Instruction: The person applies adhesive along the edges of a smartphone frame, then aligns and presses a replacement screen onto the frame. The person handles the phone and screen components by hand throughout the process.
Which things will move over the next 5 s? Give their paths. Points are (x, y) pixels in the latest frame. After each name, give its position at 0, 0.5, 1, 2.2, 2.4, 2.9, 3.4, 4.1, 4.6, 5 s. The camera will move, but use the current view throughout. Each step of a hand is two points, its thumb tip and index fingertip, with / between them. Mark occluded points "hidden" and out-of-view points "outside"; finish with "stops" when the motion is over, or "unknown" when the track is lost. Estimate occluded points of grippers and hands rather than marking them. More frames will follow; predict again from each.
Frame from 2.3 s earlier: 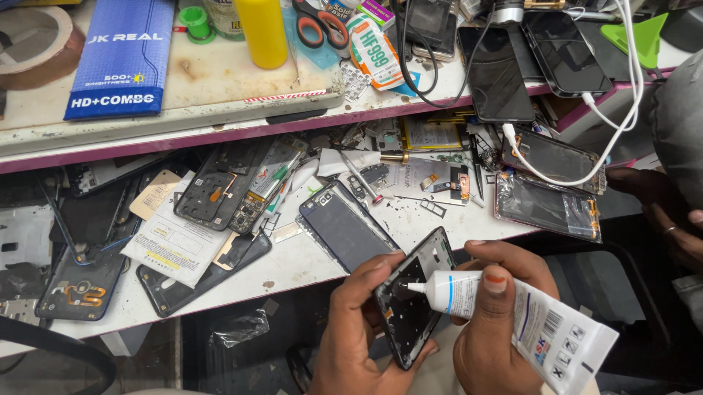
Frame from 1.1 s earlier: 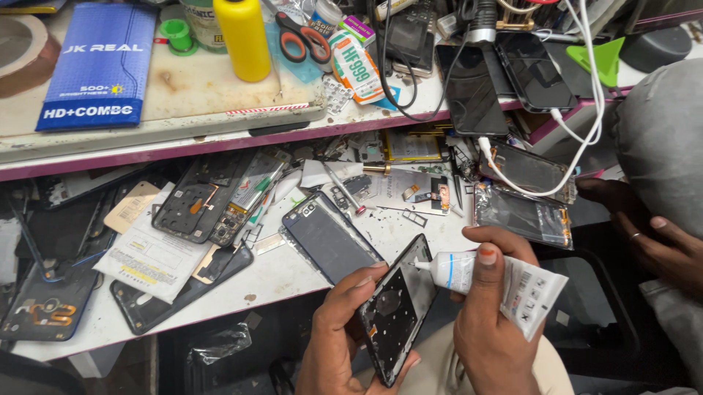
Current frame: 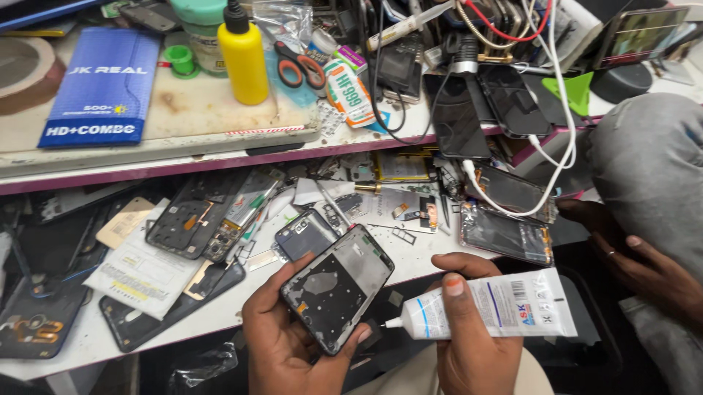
black smartphone frame: (337, 289) (340, 285) (340, 286) (349, 291) (348, 291) (351, 292) (351, 293) (353, 294) (314, 285) (300, 313)
white adhesive tube: (489, 307) (474, 314) (456, 324) (477, 295) (473, 294) (461, 297) (490, 278) (473, 277) (535, 270) (443, 253)
left hand: (364, 326)/(289, 267) (368, 325)/(300, 263) (363, 325)/(298, 266) (376, 335)/(303, 271) (376, 337)/(305, 273) (378, 337)/(308, 273) (380, 340)/(306, 274) (381, 340)/(309, 273) (347, 326)/(259, 260) (238, 292)/(278, 245)
right hand: (451, 278)/(445, 261) (446, 281)/(436, 266) (429, 288)/(418, 275) (458, 264)/(449, 251) (456, 263)/(445, 251) (444, 267)/(431, 255) (473, 251)/(462, 244) (461, 251)/(447, 243) (501, 238)/(495, 232) (432, 264)/(446, 232)

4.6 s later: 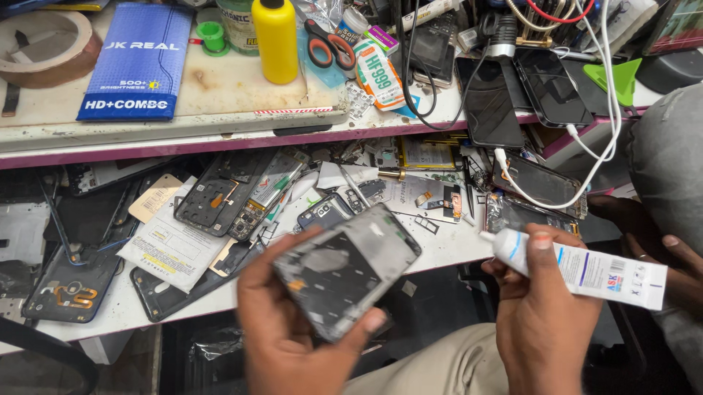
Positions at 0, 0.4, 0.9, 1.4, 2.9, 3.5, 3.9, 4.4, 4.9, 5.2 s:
black smartphone frame: (346, 271) (331, 299) (394, 340) (367, 318) (363, 321) (361, 320) (360, 319) (354, 317) stops
white adhesive tube: (577, 269) (474, 247) (394, 313) (372, 282) (351, 272) (350, 273) (350, 271) (341, 267) (340, 271) (336, 271)
small white tube cap with pin: (471, 220) (471, 220) (471, 220) (488, 230) (465, 289) (461, 292) (463, 291) (446, 290) stops
left hand: (379, 315)/(292, 243) (273, 274)/(308, 229) (388, 350)/(410, 322) (340, 319)/(381, 275) (332, 315)/(365, 264) (336, 315)/(366, 266) (334, 313)/(366, 263) (317, 310)/(359, 263) (333, 320)/(358, 269) (325, 314)/(356, 268)
right hand: (541, 234)/(533, 227) (463, 257)/(479, 226) (432, 283)/(417, 305) (477, 233)/(485, 219) (464, 289)/(462, 279) (457, 292)/(456, 283) (457, 292)/(456, 283) (443, 300)/(443, 291) (444, 301)/(445, 286) (438, 303)/(436, 288)

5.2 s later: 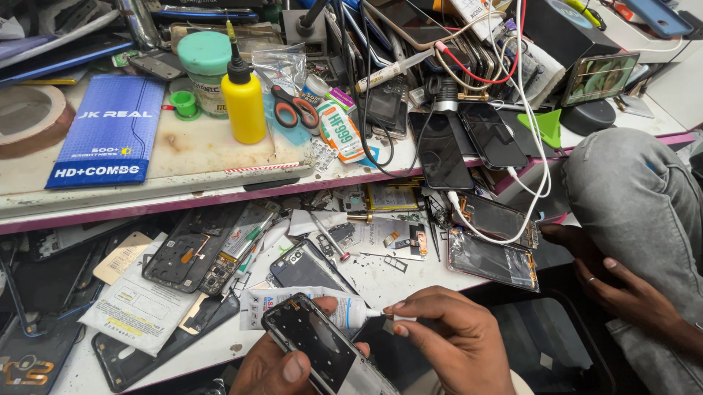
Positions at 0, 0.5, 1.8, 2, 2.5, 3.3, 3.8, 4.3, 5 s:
black smartphone frame: (324, 349) (328, 351) (338, 349) (339, 349) (313, 346) (112, 327) (154, 317) (194, 302) (188, 294)
white adhesive tube: (308, 309) (311, 310) (401, 227) (401, 224) (407, 217) (405, 208) stops
small white tube cap with pin: (403, 318) (404, 316) (434, 265) (435, 260) (442, 245) (442, 230) stops
left hand: (297, 350)/(326, 305) (303, 348)/(331, 304) (296, 342)/(310, 298) (302, 343)/(311, 295) (267, 347)/(284, 287) (55, 290)/(152, 242) (291, 214)/(296, 210) (399, 201)/(367, 186) (382, 210)/(347, 193)
right hand: (401, 331)/(398, 317) (402, 327)/(400, 314) (447, 268)/(438, 267) (444, 263)/(435, 262) (439, 257)/(437, 241) (494, 277)/(486, 272) outside outside (688, 295)/outside

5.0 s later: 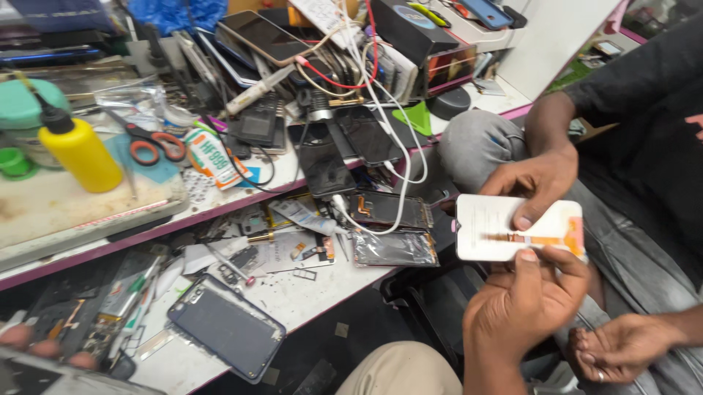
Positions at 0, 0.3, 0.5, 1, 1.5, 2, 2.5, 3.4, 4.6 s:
black smartphone frame: (55, 376) outside outside outside outside outside outside outside outside
replacement screen with orange flex cable: (518, 229) (409, 285) (315, 328) (298, 342) (309, 334) (292, 341) (323, 361) (351, 294) (222, 385)
left hand: (278, 230)/(247, 219) (124, 384)/(214, 323) outside/(212, 367) outside outside/(262, 390) outside/(290, 345) (302, 322)/(411, 278) outside/(114, 344) outside/(97, 352)
right hand: (529, 251)/(551, 251) (437, 306)/(460, 298) (358, 337)/(378, 320) (338, 352)/(354, 335) (346, 353)/(362, 338) (376, 318)/(416, 286) (297, 317)/(399, 314) (332, 359)/(347, 261) outside/(272, 339)

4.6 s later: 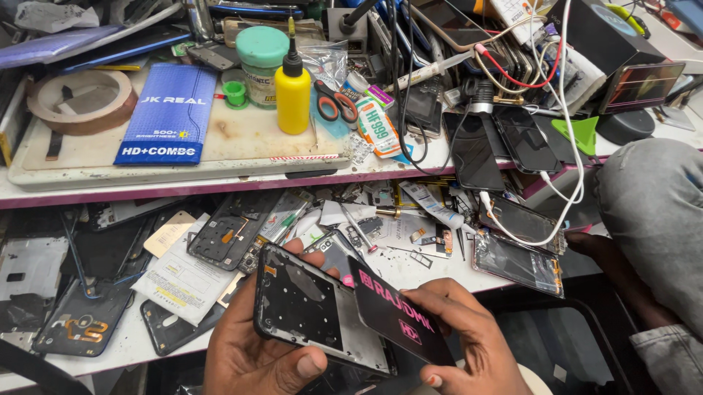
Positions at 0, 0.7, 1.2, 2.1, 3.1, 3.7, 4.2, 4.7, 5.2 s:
black smartphone frame: (319, 311) (315, 308) (326, 316) (333, 325) (357, 336) (343, 323) (328, 303) (326, 306) (340, 310)
replacement screen with orange flex cable: (400, 315) (400, 315) (386, 320) (377, 316) (357, 310) (350, 296) (332, 286) (329, 287) (343, 291)
left hand: (320, 349)/(293, 253) (322, 336)/(293, 250) (341, 340)/(320, 259) (356, 344)/(340, 270) (343, 318)/(329, 276) (306, 306)/(302, 272) (284, 292)/(298, 283) (287, 298)/(291, 282) (302, 302)/(299, 285)
right hand: (427, 374)/(407, 296) (426, 376)/(410, 294) (416, 385)/(392, 302) (409, 381)/(386, 300) (414, 346)/(379, 307) (453, 312)/(423, 280) (426, 295)/(412, 283) (392, 312)/(373, 312) (400, 316)/(385, 302)

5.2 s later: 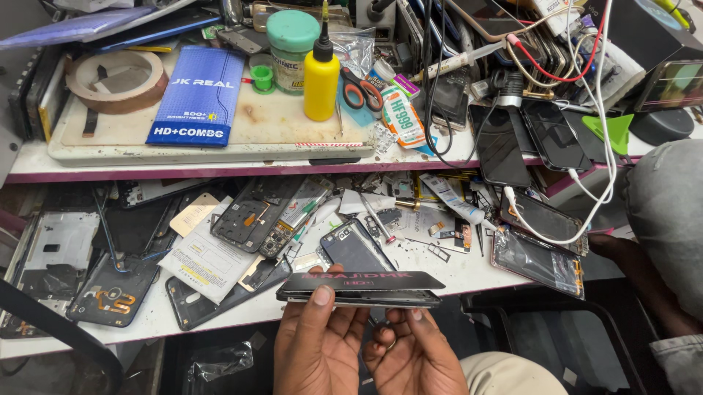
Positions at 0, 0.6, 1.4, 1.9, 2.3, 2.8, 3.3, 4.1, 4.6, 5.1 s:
black smartphone frame: (358, 300) (368, 308) (367, 309) (363, 307) (365, 310) (362, 307) (347, 298) (360, 311) (371, 316) (368, 320)
replacement screen with orange flex cable: (362, 281) (373, 288) (372, 294) (370, 291) (369, 293) (366, 290) (349, 279) (363, 298) (391, 271) (387, 270)
left hand: (323, 289)/(318, 272) (334, 298)/(327, 274) (336, 296)/(327, 276) (330, 295)/(323, 272) (331, 297)/(322, 270) (329, 295)/(320, 269) (310, 288)/(307, 262) (332, 287)/(322, 266) (355, 298)/(344, 263) (350, 298)/(339, 260)
right hand: (418, 309)/(403, 294) (414, 311)/(393, 295) (412, 321)/(404, 313) (416, 324)/(403, 310) (417, 325)/(407, 310) (419, 327)/(407, 315) (420, 327)/(410, 306) (439, 315)/(403, 275) (465, 285)/(426, 271) (472, 285)/(427, 287)

